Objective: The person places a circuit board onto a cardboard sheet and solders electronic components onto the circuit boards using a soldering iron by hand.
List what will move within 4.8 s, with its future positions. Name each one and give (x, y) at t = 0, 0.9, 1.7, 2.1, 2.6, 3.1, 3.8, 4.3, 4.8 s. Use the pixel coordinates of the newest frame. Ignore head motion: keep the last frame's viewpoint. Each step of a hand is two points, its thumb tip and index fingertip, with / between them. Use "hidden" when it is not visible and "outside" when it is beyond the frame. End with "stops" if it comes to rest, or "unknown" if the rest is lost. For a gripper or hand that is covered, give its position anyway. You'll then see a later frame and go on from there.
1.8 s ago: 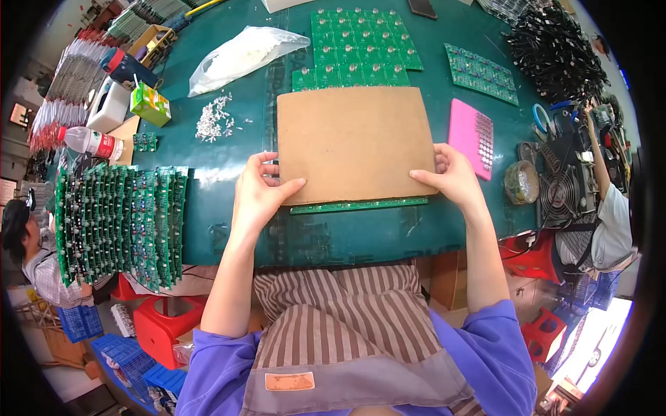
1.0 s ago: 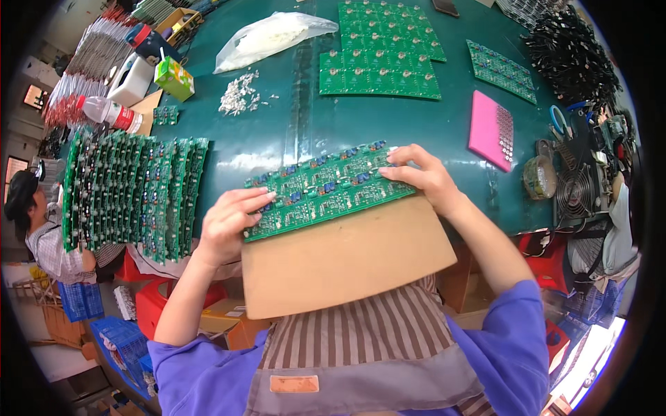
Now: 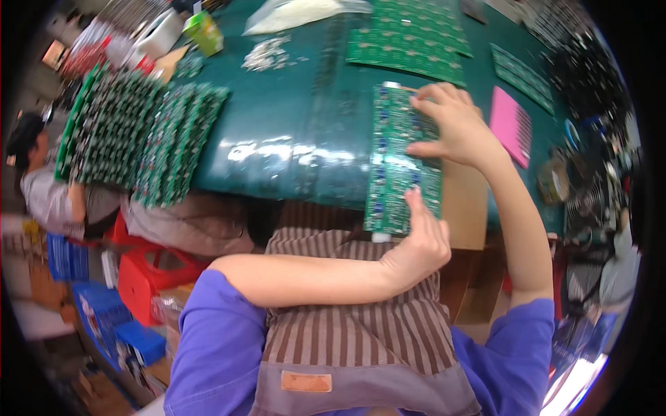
soldering iron: hidden (577, 206) (577, 206) (577, 206) (584, 202) (592, 205) (507, 117) (513, 92) (488, 88)
thin solder wire: hidden (218, 209) (204, 186) (191, 161) (342, 120) (380, 119) (414, 109) (438, 102) (431, 115)
left hand: (427, 229)/(414, 221) (207, 218)/(213, 217) (88, 286)/(88, 246) (168, 160)/(177, 142) (324, 118)/(329, 113) (365, 119)/(370, 112) (438, 159)/(443, 154) (424, 104)/(430, 99) (422, 118)/(419, 109)
right hand: (412, 153)/(418, 105) (404, 157)/(415, 108) (519, 164)/(517, 154) (560, 221)/(553, 209) (581, 232)/(573, 227) (582, 221)/(578, 227) (476, 187)/(488, 171) (495, 156)/(504, 149) (499, 153)/(490, 143)

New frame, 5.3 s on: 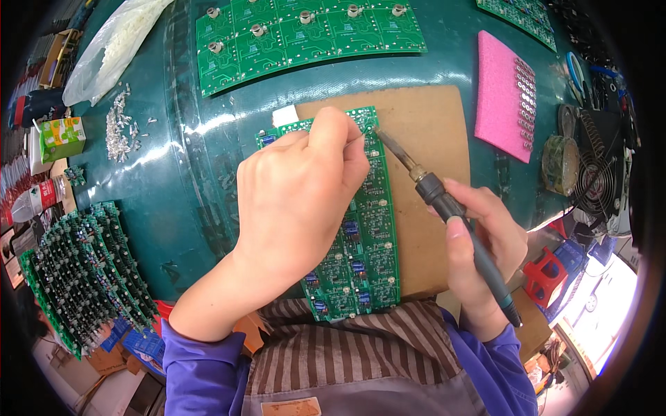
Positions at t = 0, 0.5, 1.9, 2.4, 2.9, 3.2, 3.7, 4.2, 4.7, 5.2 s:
soldering iron: (453, 216) (449, 218) (457, 275) (464, 277) (567, 251) (495, 304) (453, 312) (451, 315) (458, 320) (451, 339)
thin solder wire: (369, 133) (369, 135) (378, 182) (381, 181) (382, 196) (383, 205) (383, 219) (383, 223) (384, 224) (385, 264)
left hand: (351, 148)/(338, 146) (345, 148)/(347, 138) (359, 191)/(367, 183) (361, 198)/(370, 184) (349, 204)/(352, 189) (368, 236)/(367, 237) (367, 230)/(367, 234) (368, 234)/(379, 227) (360, 236)/(369, 227) (369, 270)/(370, 271)
right hand: (453, 222)/(452, 181) (443, 221)/(450, 186) (444, 269)/(452, 240) (449, 273)/(457, 240) (561, 228)/(567, 217) (478, 284)/(488, 259) (439, 294)/(451, 273) (438, 299)/(449, 281) (445, 302)/(456, 282) (442, 326)/(453, 311)

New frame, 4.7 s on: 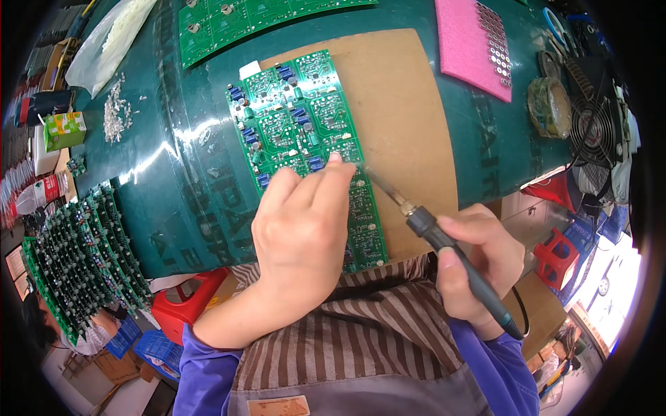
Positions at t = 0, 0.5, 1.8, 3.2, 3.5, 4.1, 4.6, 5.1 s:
soldering iron: (445, 248) (444, 281) (486, 266) (437, 309) (436, 308) (432, 309) (555, 220) (477, 175)
thin solder wire: (358, 166) (365, 213) hidden (378, 240) (375, 238) (375, 243) (346, 196) (311, 143)
left hand: (335, 183)/(341, 170) (350, 223)/(348, 219) (350, 225)/(356, 221) (355, 251)/(359, 242) (356, 253)/(360, 239) (362, 250)/(359, 257) (357, 252)/(359, 248) (223, 143)/(218, 137)
right hand: (438, 251)/(445, 222) (441, 285)/(451, 265) (485, 267)/(494, 246) (436, 307)/(444, 295) (434, 306)/(443, 294) (432, 309)/(440, 298) (558, 218)/(565, 203) (478, 174)/(488, 149)

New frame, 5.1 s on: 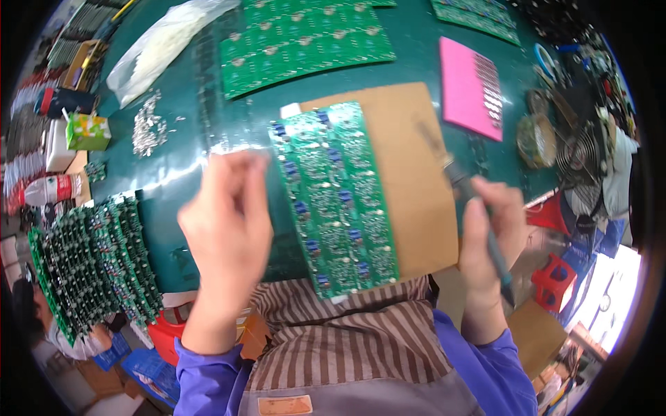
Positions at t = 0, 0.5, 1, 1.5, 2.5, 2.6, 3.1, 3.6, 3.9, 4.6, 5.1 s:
soldering iron: (471, 203) (392, 189) (389, 187) (389, 185) (405, 214) (404, 226) (395, 230) (394, 231) (396, 231) (413, 271) (403, 272)
thin solder wire: (338, 178) (309, 131) (311, 133) (312, 132) hidden hidden (325, 169) (321, 168) (323, 169) (330, 215) (338, 208)
left hand: (263, 172)/(259, 167) (296, 142)/(292, 132) (300, 144)/(297, 135) (303, 147)/(297, 134) (276, 170)/(284, 150) (285, 188)/(291, 169) (311, 188)/(311, 173) (315, 186)/(312, 168) (315, 189)/(309, 170) (317, 226)/(318, 216) (323, 226)/(321, 215)
right hand: (472, 202)/(480, 181) (383, 184)/(390, 168) (387, 189)/(392, 173) (386, 188)/(394, 172) (404, 221)/(409, 199) (404, 232)/(410, 210) (395, 233)/(399, 217) (393, 235)/(399, 219) (395, 233)/(399, 218) (414, 275)/(419, 258) (405, 276)/(407, 261)

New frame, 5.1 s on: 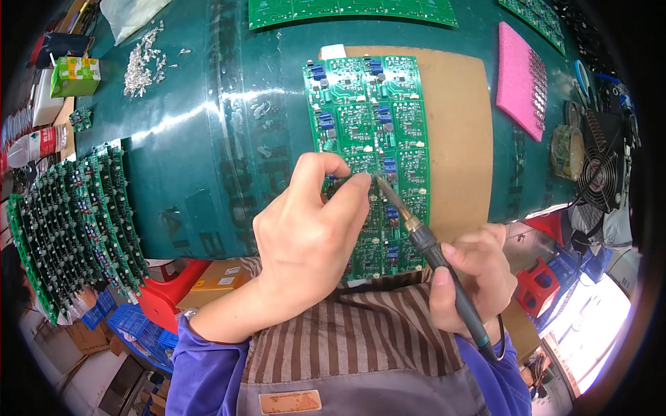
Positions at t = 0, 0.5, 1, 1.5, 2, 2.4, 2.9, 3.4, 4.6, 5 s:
soldering iron: (439, 264) (437, 263) (497, 249) (552, 228) (435, 296) (431, 294) (429, 294) (437, 301) (423, 322) (443, 321)
thin solder wire: (374, 178) (369, 180) (359, 198) (349, 218) (371, 219) (375, 218) (372, 219) (374, 224) (372, 253) (372, 255)
left hand: (352, 197)/(354, 184) (354, 200)/(354, 189) (346, 198)/(357, 185) (344, 223)/(353, 214) (349, 232)/(354, 228) (349, 229)/(361, 223) (349, 232)/(361, 223) (346, 236)/(363, 225) (354, 263)/(356, 260) (354, 269)/(362, 257)
right hand: (439, 268)/(448, 253) (434, 267)/(446, 250) (504, 256)/(514, 239) (554, 224)/(561, 215) (435, 298)/(445, 287) (432, 296)/(441, 287) (427, 297)/(438, 287) (435, 306)/(446, 296) (423, 323)/(432, 316) (442, 323)/(452, 315)

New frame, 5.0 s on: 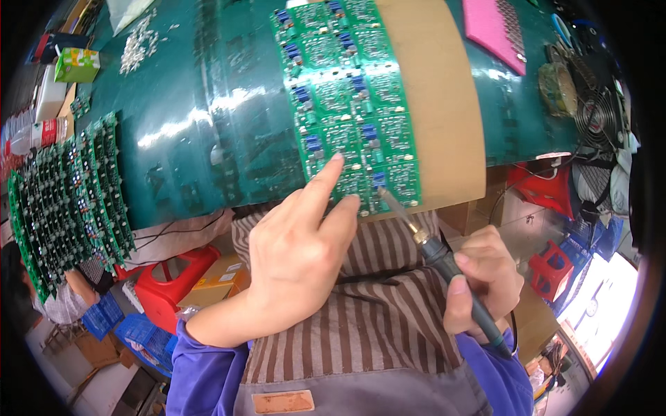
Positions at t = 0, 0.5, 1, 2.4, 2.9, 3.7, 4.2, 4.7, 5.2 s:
green circuit board panel: (351, 104) (351, 104) (351, 104) (334, 112) (406, 85) (378, 121) (382, 124) (381, 129) (397, 148)
soldering iron: (450, 270) (563, 166) (448, 275) (575, 187) (556, 125) (538, 97) (538, 82) (534, 71) (544, 82)
thin solder wire: (354, 200) (355, 202) (355, 205) (284, 215) hidden hidden hidden hidden (248, 191)
left hand: (337, 221)/(343, 203) (331, 219)/(337, 205) (342, 220)/(347, 208) (316, 226)/(288, 192) (344, 224)/(377, 166) (280, 188)/(257, 147) (264, 162)/(260, 139) (261, 167)/(255, 146) (254, 172)/(254, 158)
right hand: (448, 274)/(459, 261) (565, 150)/(569, 145) (450, 276)/(459, 261) (578, 169)/(583, 165) (549, 118)/(536, 99) (477, 109)/(523, 75) (483, 103)/(528, 69) (485, 108)/(529, 66) (513, 108)/(537, 74)

